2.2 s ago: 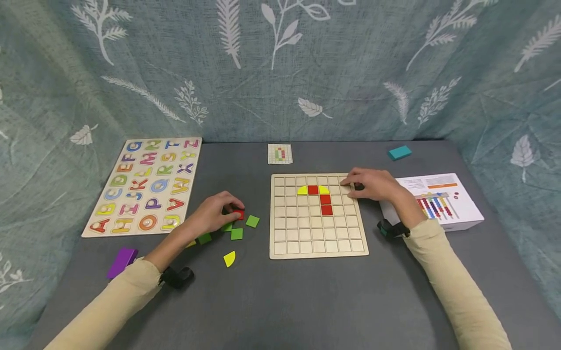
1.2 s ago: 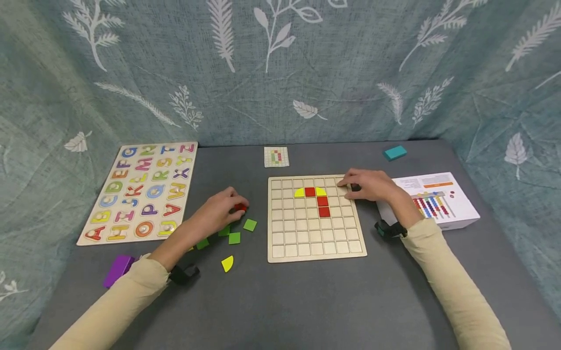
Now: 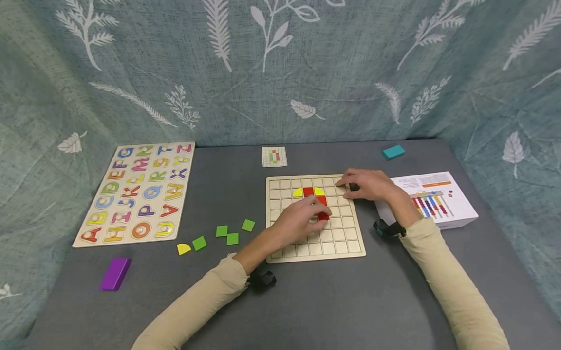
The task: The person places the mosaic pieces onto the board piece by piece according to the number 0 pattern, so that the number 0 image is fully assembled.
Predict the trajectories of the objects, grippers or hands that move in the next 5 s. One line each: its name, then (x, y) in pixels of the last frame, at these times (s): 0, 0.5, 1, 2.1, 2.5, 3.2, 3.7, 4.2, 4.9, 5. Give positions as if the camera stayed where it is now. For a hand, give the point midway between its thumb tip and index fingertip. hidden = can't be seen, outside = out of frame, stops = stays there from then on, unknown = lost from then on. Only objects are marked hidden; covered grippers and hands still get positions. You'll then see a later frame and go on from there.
left hand: (315, 218) (316, 219) (317, 224) (316, 226) (258, 218) (213, 231) (187, 230) (192, 245) (222, 265) (222, 265)

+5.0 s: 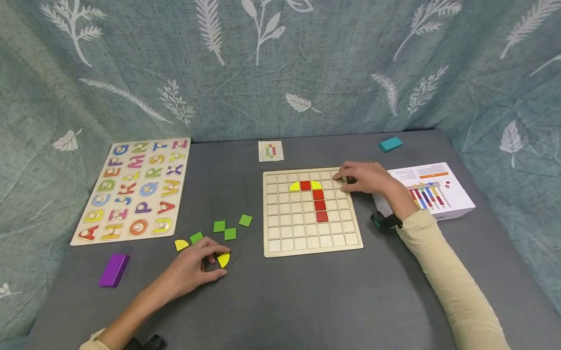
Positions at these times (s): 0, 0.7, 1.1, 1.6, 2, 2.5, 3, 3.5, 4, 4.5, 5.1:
yellow quarter-circle tile: (224, 260) (225, 259) (289, 241) (325, 229) stops
left hand: (219, 261) (222, 259) (277, 243) (313, 232) (313, 229) (302, 232) (224, 229) (205, 231) (196, 231) stops

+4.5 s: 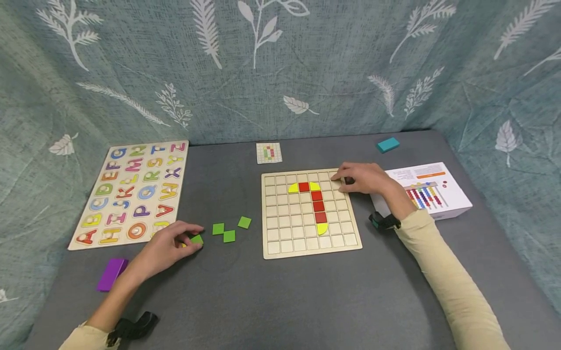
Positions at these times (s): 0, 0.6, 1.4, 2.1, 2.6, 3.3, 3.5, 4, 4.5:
green square tile: (196, 239) (197, 242) (302, 233) (310, 230) stops
left hand: (195, 237) (195, 238) (295, 234) (304, 232) (290, 234) (197, 238) (186, 238) (180, 240) (181, 245)

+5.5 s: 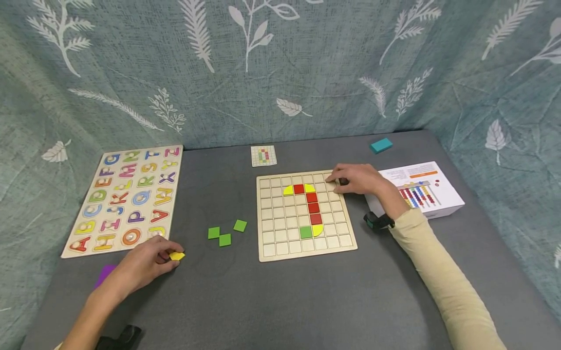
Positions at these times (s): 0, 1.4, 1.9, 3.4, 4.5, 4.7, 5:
yellow quarter-circle tile: (177, 256) (181, 250) (193, 254) (272, 237) (296, 231) stops
left hand: (175, 258) (178, 253) (190, 254) (266, 240) (289, 235) stops

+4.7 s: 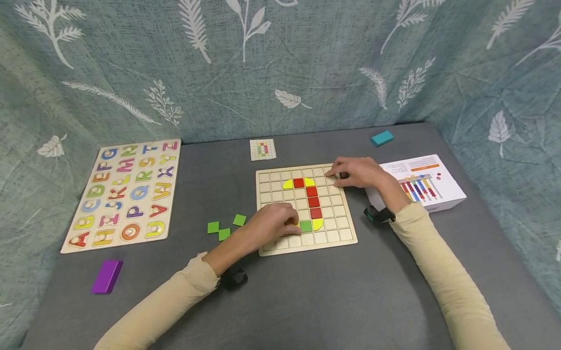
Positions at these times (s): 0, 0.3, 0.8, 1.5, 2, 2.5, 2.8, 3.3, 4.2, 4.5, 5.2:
green square tile: (213, 227) (213, 227) (213, 227) (213, 227) (213, 227) (213, 227) (213, 227) (213, 226) (210, 219) (249, 201) (290, 193)
left hand: (288, 229) (287, 231) (230, 225) (201, 222) (202, 222) (207, 225) (207, 225) (207, 227) (206, 219) (242, 203) (281, 195)

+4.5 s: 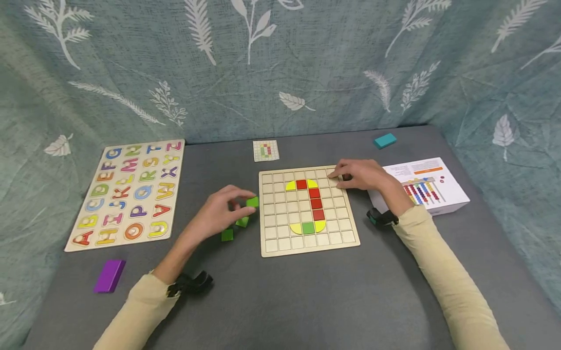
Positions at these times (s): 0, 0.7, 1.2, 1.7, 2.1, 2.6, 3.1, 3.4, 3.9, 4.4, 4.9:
green square tile: (252, 202) (293, 194) stops
green square tile: (227, 235) (227, 235) (227, 235) (227, 235) (227, 235) (227, 235) (227, 235) (227, 235) (227, 235) (227, 234) (241, 217)
left hand: (245, 204) (284, 197) (283, 198) (232, 219) (216, 226) (215, 220) (218, 221) (221, 226) (222, 230) (222, 231) (238, 219)

